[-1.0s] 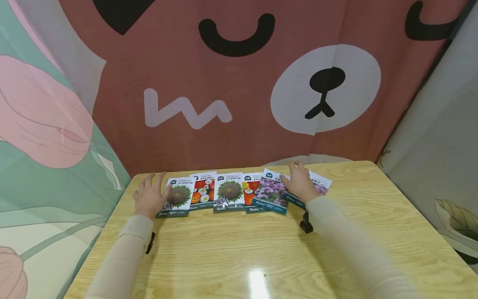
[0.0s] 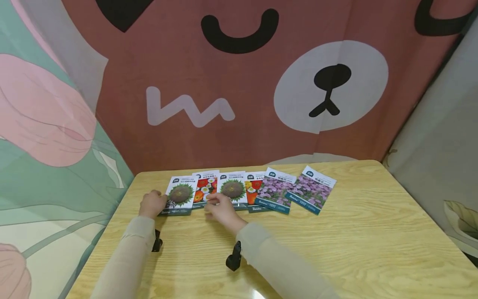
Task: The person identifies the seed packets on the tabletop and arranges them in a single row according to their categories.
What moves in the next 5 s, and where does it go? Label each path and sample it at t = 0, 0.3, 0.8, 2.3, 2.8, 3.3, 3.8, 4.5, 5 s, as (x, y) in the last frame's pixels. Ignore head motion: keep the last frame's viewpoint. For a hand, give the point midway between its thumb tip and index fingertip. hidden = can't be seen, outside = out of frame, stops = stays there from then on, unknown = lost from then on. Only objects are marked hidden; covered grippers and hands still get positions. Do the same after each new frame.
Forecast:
sunflower seed packet: (180, 195) (180, 195) (179, 196) (181, 210) (179, 219) (174, 228) (169, 237) stops
left hand: (162, 195) (162, 198) (164, 202) (164, 214) (163, 221) (157, 227) (152, 237) (154, 241) unknown
right hand: (207, 202) (197, 208) (194, 211) (195, 224) (196, 231) (191, 240) (185, 250) stops

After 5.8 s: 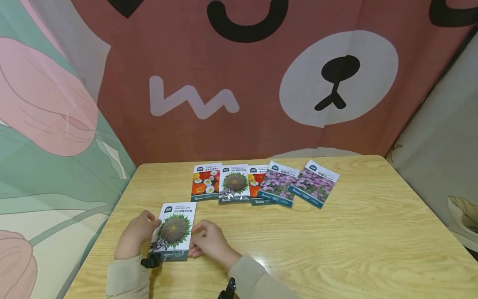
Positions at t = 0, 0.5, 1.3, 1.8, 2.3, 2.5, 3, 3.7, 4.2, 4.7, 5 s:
sunflower seed packet: (235, 184) (235, 184) (234, 183) (234, 183) (234, 183) (232, 183) (229, 184) (227, 186) (232, 193) (224, 207) (217, 216)
left hand: (157, 222) (167, 209) (208, 192) (222, 193) (221, 193) (221, 191) (220, 192) (214, 192) (215, 198) (208, 199) (202, 206)
right hand: (191, 236) (201, 227) (236, 198) (240, 198) (241, 200) (241, 200) (239, 201) (240, 192) (253, 185) (242, 194) (237, 202)

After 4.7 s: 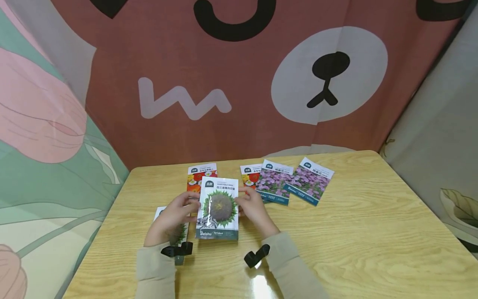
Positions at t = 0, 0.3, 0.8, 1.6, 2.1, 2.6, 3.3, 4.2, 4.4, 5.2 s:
sunflower seed packet: (219, 208) (213, 218) (208, 226) (207, 230) stops
left hand: (202, 201) (197, 208) (191, 219) (189, 224) (189, 225) (190, 222) (189, 200) (190, 192) stops
right hand: (237, 195) (232, 203) (227, 210) (227, 215) (226, 215) (227, 214) (231, 207) (225, 190) (221, 190) (221, 189)

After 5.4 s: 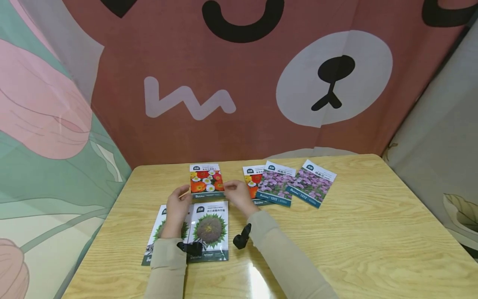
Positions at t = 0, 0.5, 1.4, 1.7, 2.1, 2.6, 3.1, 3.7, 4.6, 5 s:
red and white poppy seed packet: (207, 182) (212, 184) (222, 180) (225, 190) (232, 200) (242, 209) (247, 222) (250, 227) (249, 230) (249, 231)
left hand: (191, 190) (197, 191) (206, 190) (209, 190) (215, 194) (224, 201) (230, 213) (231, 220) (231, 226) (230, 226)
right hand: (226, 189) (232, 191) (240, 189) (243, 196) (250, 207) (261, 189) (264, 195) (263, 200) (260, 203) (260, 204)

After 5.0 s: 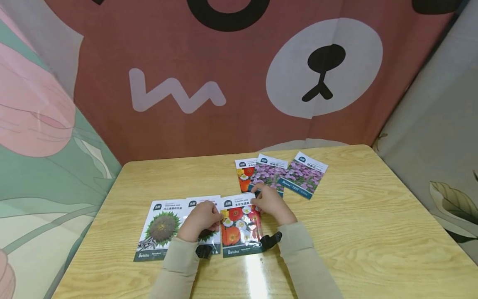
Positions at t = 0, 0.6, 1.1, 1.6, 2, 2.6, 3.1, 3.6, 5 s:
left hand: (223, 220) (223, 218) (226, 215) (229, 204) (235, 189) (242, 182) (242, 176) (241, 175) (239, 180)
right hand: (252, 197) (254, 198) (253, 198) (257, 196) (263, 192) (265, 193) (264, 192) (260, 188) (264, 177)

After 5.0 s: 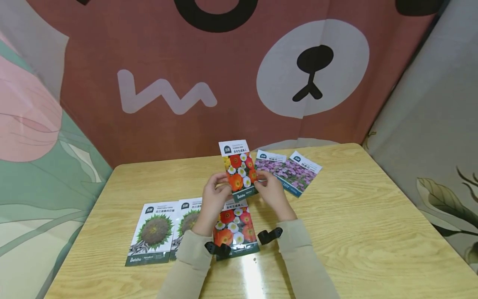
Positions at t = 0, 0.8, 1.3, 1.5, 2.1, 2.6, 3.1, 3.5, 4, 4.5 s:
red and white poppy seed packet: (240, 170) (261, 187) (267, 199) (270, 206) (271, 217) (270, 220) stops
left hand: (231, 180) (245, 194) (253, 203) (256, 208) (255, 220) (254, 223) (254, 223) (254, 223) (254, 221) (249, 201)
right hand: (257, 177) (277, 168) (282, 175) (284, 179) (282, 191) (281, 194) (281, 194) (280, 194) (281, 192) (283, 191)

